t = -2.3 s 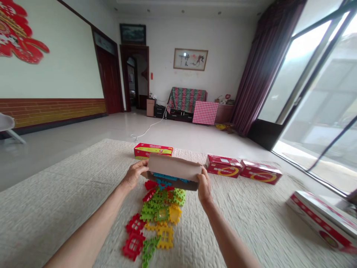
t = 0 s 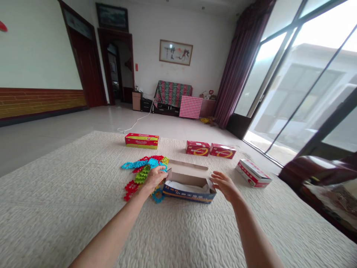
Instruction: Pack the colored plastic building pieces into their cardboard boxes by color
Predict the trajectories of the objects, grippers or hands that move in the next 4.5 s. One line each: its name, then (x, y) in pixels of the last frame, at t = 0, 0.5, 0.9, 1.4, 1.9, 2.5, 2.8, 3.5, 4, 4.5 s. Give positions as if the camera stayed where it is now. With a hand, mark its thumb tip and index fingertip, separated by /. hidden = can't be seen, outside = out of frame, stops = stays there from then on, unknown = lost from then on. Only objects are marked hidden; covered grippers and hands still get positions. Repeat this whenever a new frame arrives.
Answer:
blue cardboard box: (189, 187) (188, 183) (187, 183) (187, 183) (186, 183) (185, 182) (186, 182) (191, 164) (175, 147) (174, 149)
left hand: (167, 174)/(167, 168) (168, 175)/(170, 170) (168, 172)/(169, 169) (166, 167)/(167, 166) (168, 169)/(168, 167) (167, 174)/(168, 167) (167, 175)/(168, 166) (177, 163)/(172, 151) (165, 146)/(163, 137) (162, 149)/(163, 142)
right hand: (211, 178)/(212, 173) (206, 179)/(210, 167) (209, 175)/(207, 173) (206, 180)/(206, 177) (205, 181)/(205, 178) (205, 183)/(205, 180) (207, 183)/(206, 178) (206, 163)/(212, 159) (185, 152)/(191, 148) (183, 156)/(188, 150)

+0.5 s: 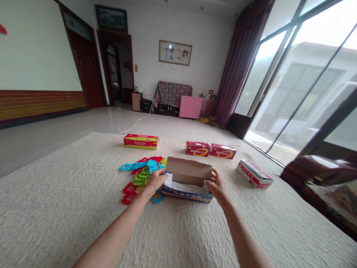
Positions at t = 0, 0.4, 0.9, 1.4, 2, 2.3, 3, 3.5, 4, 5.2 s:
blue cardboard box: (187, 185) (186, 185) (186, 185) (185, 184) (185, 184) (185, 184) (189, 165) (174, 147) (173, 149) (173, 146)
left hand: (167, 176)/(169, 172) (167, 174)/(168, 171) (164, 169)/(166, 168) (167, 171)/(166, 168) (166, 175)/(167, 168) (166, 177)/(167, 167) (176, 165)/(171, 152) (164, 147)/(162, 138) (161, 150)/(162, 143) (161, 147)/(161, 142)
right hand: (206, 181)/(210, 168) (208, 176)/(206, 175) (206, 182)/(205, 179) (205, 183)/(205, 179) (205, 185)/(205, 182) (206, 185)/(205, 180) (206, 164)/(212, 160) (184, 153)/(191, 148) (183, 157)/(187, 151) (178, 163)/(177, 156)

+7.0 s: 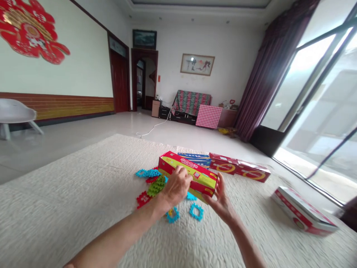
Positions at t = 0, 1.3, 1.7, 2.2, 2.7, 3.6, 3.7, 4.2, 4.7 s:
red and yellow cardboard box: (188, 173) (206, 177) (204, 175) (196, 169) (209, 182) (195, 180) stops
bunch of blue plastic building pieces: (152, 175) (152, 175) (152, 175) (152, 175) (176, 184) (161, 178) (165, 182) stops
pile of red, green and yellow plastic building pieces: (155, 189) (155, 189) (155, 189) (155, 189) (155, 189) (142, 193) stops
left hand: (189, 181)/(189, 184) (191, 185)/(195, 178) (189, 185)/(193, 179) (191, 185)/(194, 185) (207, 225)/(205, 211) (181, 191)/(180, 185) (187, 201)/(186, 191) (175, 204)/(175, 201) (176, 212)/(178, 207)
right hand: (205, 193)/(219, 172) (211, 191)/(227, 181) (210, 190)/(225, 180) (203, 184)/(217, 172) (216, 198)/(232, 186) (207, 194)/(217, 181) (207, 195)/(217, 181) (210, 194)/(217, 180) (210, 194)/(217, 181)

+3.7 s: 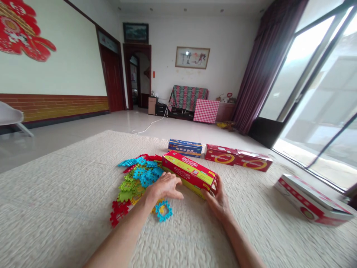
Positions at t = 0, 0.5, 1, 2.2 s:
red and yellow cardboard box: (190, 173) (190, 172) (189, 173) (192, 181)
left hand: (181, 196)/(181, 185) (167, 200)/(168, 196) (169, 209)/(172, 203) (163, 169)/(165, 163)
right hand: (204, 188)/(215, 172) (207, 186)/(215, 171) (207, 187)/(215, 172) (220, 186)/(219, 172)

